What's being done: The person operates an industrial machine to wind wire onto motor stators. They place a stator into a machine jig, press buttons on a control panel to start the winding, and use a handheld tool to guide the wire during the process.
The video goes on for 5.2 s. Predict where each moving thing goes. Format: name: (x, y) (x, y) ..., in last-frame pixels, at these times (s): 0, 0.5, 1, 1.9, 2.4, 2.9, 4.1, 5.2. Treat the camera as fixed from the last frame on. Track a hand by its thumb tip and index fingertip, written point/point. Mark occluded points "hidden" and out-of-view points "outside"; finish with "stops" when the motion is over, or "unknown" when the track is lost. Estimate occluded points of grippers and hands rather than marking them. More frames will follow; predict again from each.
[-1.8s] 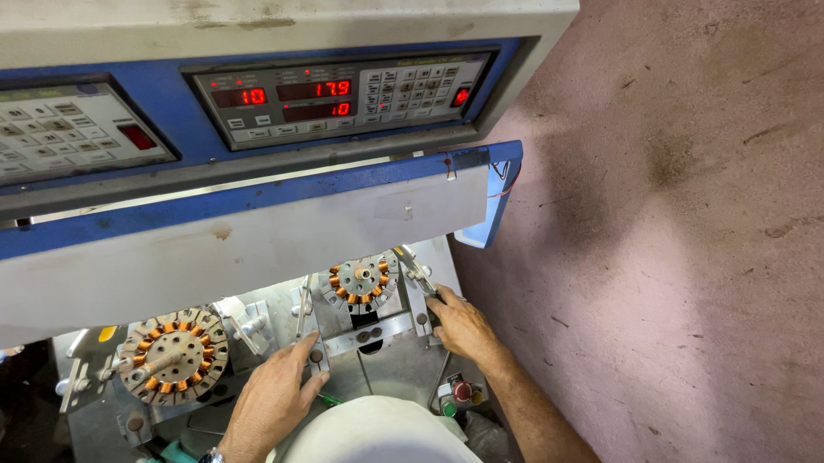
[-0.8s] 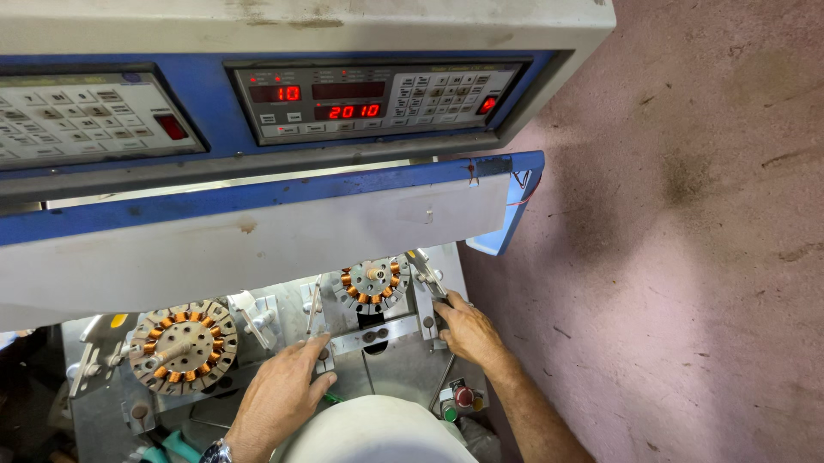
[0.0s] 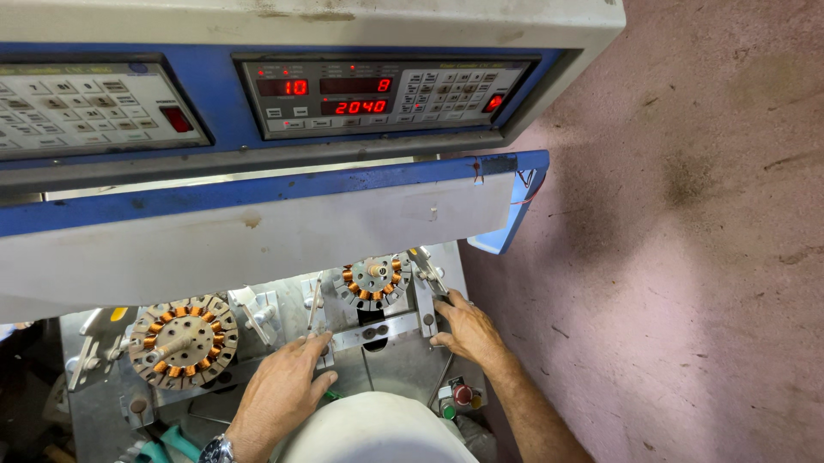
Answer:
left hand: (334, 378)/(327, 334) (335, 374)/(327, 315) (336, 372)/(322, 314) (337, 370)/(322, 315) (334, 368)/(318, 315) (334, 371)/(320, 316) (333, 373)/(318, 318) (331, 377)/(318, 323)
right hand: (431, 345)/(436, 303) (432, 346)/(434, 304) (431, 348)/(433, 309) (400, 287)/(396, 259) (389, 278)/(392, 273) (383, 282)/(381, 271) (430, 319)/(431, 317) (431, 329)/(434, 331)

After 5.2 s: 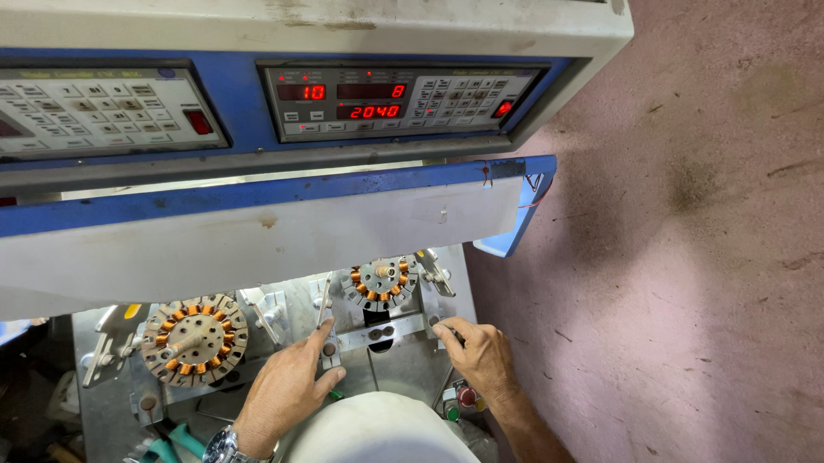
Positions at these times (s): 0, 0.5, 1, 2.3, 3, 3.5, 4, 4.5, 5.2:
right hand: (438, 329)/(441, 331) (437, 332)/(441, 334) (436, 333)/(441, 337) (441, 342)/(446, 343) (448, 381)/(457, 377) (458, 400)/(463, 383) (459, 400)/(472, 386) stops

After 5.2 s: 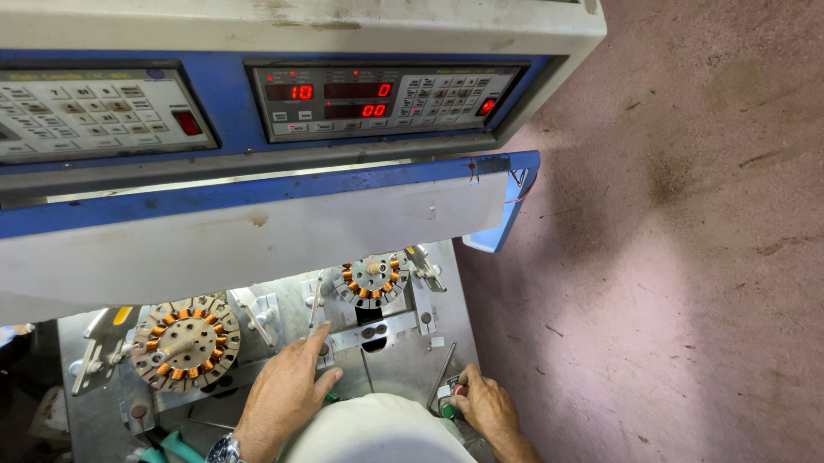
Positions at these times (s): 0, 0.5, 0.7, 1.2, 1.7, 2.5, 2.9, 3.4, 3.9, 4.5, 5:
left hand: (339, 375)/(325, 321) (338, 376)/(325, 324) (338, 377)/(326, 326) (337, 379)/(325, 326) (339, 380)/(327, 333) (343, 383)/(333, 342) (345, 381)/(333, 338) (346, 381)/(334, 340) (347, 384)/(335, 341) (365, 349)/(348, 313) (353, 298)/(332, 264)
right hand: (452, 399)/(464, 383) (451, 399)/(464, 382) (451, 400)/(465, 383) (451, 400)/(466, 385) (451, 399)/(466, 386) (453, 400)/(461, 390) (453, 399)/(461, 390) (454, 399)/(462, 389) (453, 397)/(462, 390) (451, 321)/(450, 316) (425, 233)/(417, 239)

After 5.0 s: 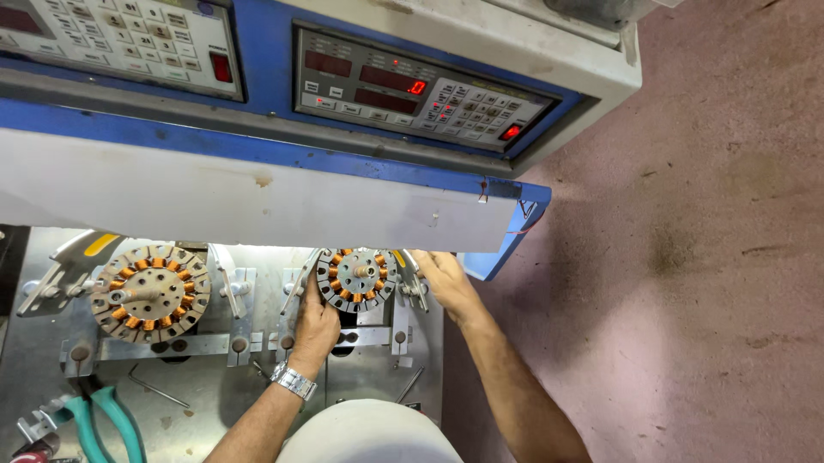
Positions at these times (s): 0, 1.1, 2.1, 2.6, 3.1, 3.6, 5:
left hand: (330, 300)/(317, 261) (348, 285)/(332, 263) (316, 269)/(331, 266) (311, 270)/(332, 265) (332, 293)/(325, 258) (385, 312)/(312, 261) (376, 325)/(315, 266)
right hand: (416, 252)/(406, 256) (397, 241)/(397, 238) (366, 270)/(368, 258) (380, 266)/(371, 258) (409, 246)/(398, 235) (395, 205)/(396, 195) (417, 432)/(418, 405)

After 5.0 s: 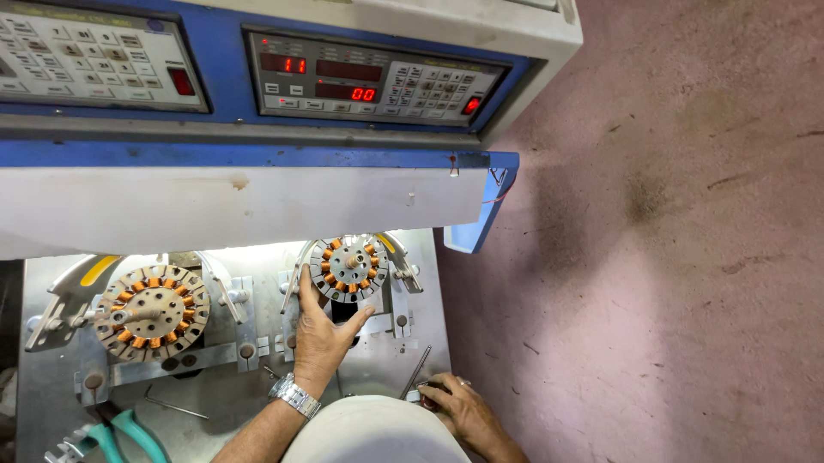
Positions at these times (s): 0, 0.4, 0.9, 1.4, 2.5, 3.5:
left hand: (371, 311)/(304, 263) (350, 349)/(306, 294) (306, 377)/(285, 316) (288, 369)/(281, 336) stops
right hand: (428, 410)/(425, 384) (420, 408)/(431, 387) (410, 419)/(431, 368) (402, 410)/(414, 369) (403, 405)/(409, 376) (392, 335)/(413, 302)

